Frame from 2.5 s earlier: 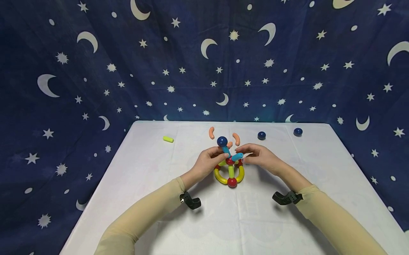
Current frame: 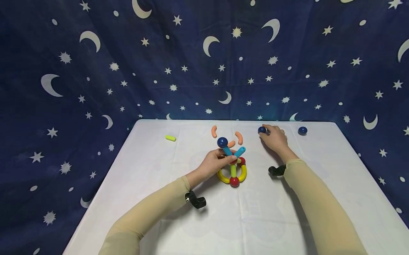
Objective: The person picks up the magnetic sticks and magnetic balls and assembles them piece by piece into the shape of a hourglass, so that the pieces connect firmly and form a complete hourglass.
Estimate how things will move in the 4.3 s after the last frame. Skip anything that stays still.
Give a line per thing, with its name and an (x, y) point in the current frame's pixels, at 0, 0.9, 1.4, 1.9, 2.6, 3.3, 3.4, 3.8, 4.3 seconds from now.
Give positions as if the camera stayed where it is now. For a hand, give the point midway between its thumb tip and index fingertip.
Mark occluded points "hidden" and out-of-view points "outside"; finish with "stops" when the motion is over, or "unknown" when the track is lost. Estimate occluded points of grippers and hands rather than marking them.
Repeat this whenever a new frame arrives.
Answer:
dark blue magnetic ball: (262, 131) (254, 138) (249, 143) (247, 145) (245, 143) stops
right hand: (265, 129) (258, 138) (253, 142) (250, 145) stops

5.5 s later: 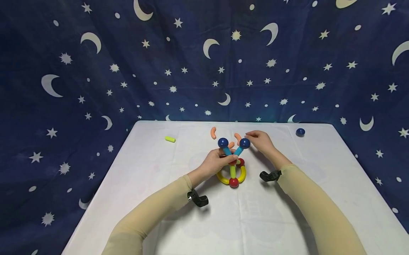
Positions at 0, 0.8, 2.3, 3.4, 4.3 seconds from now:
curved peach magnetic stick: (238, 137) (238, 137) (252, 140) (239, 128) (233, 135)
right hand: (248, 135) (243, 138) (250, 141) (239, 127) (232, 134)

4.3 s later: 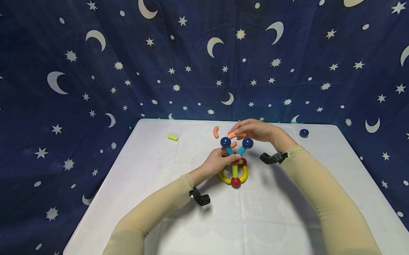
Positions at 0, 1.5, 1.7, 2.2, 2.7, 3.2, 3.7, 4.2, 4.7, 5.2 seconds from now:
magnetic assembly with yellow ring and red balls: (233, 168) (234, 168) (234, 168) (234, 168) (233, 168) (233, 168) (231, 168) (230, 167) (227, 165) (226, 163)
light blue magnetic stick: (241, 151) (243, 151) (243, 151) (241, 152) (242, 152) (242, 152) (240, 154) (239, 154) (233, 156) (232, 155)
dark blue magnetic ball: (247, 143) (250, 143) (250, 143) (250, 143) (250, 143) (250, 143) (249, 147) (249, 148) (242, 155) (239, 153)
curved peach magnetic stick: (236, 135) (237, 138) (237, 138) (237, 138) (237, 138) (237, 138) (237, 139) (237, 139) (241, 142) (242, 141)
left hand: (242, 155) (242, 154) (242, 154) (221, 163) (226, 180) (228, 182) (226, 181) (230, 182) (218, 173) (217, 168)
right hand: (235, 133) (235, 136) (235, 136) (235, 136) (235, 136) (236, 136) (236, 138) (237, 138) (241, 143) (243, 143)

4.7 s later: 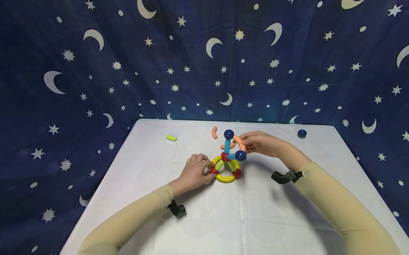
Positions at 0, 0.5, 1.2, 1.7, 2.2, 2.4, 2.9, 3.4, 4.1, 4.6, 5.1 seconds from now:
short lime green magnetic stick: (171, 138) (171, 138) (171, 138) (174, 139) (181, 141) (192, 142) (212, 145) (220, 148) (221, 149) (222, 150) (224, 155)
left hand: (216, 173) (215, 168) (190, 145) (173, 138) (182, 142) (194, 143) (213, 146) (221, 149) (222, 152) (215, 166) (218, 177)

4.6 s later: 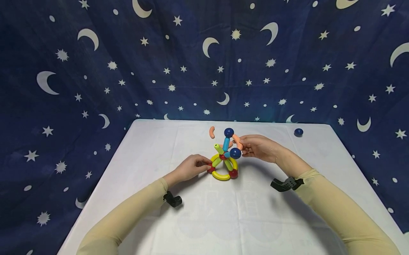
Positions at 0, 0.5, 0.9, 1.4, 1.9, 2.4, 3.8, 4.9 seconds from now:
light blue magnetic stick: (228, 155) (233, 155) (235, 156) (236, 156) (235, 157) (235, 156) (216, 161) (216, 161)
dark blue magnetic ball: (235, 153) (242, 151) (244, 150) (245, 149) (245, 150) (245, 149) (208, 159) (208, 159)
curved peach magnetic stick: (238, 141) (235, 139) (234, 141) (235, 140) (235, 141) (235, 141) (207, 145) (207, 145)
short lime green magnetic stick: (219, 149) (222, 155) (225, 160) (225, 160) (225, 160) (225, 160) (224, 158) (225, 156)
left hand: (213, 166) (216, 177) (211, 163) (229, 136) (233, 140) (233, 141) (207, 153) (209, 150)
right hand: (239, 143) (237, 139) (235, 140) (236, 140) (242, 145) (242, 170) (223, 158) (226, 157)

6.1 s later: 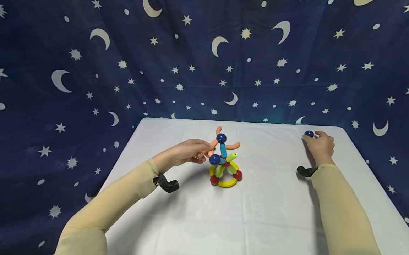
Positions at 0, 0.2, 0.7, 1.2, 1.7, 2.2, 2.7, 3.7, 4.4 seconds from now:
dark blue magnetic ball: (309, 135) (309, 134) (309, 134) (309, 134) (308, 135) (304, 140) (290, 140) (244, 151) (239, 153)
right hand: (315, 134) (315, 134) (315, 135) (315, 136) (314, 137) (310, 140) (294, 139) (246, 150) (240, 154)

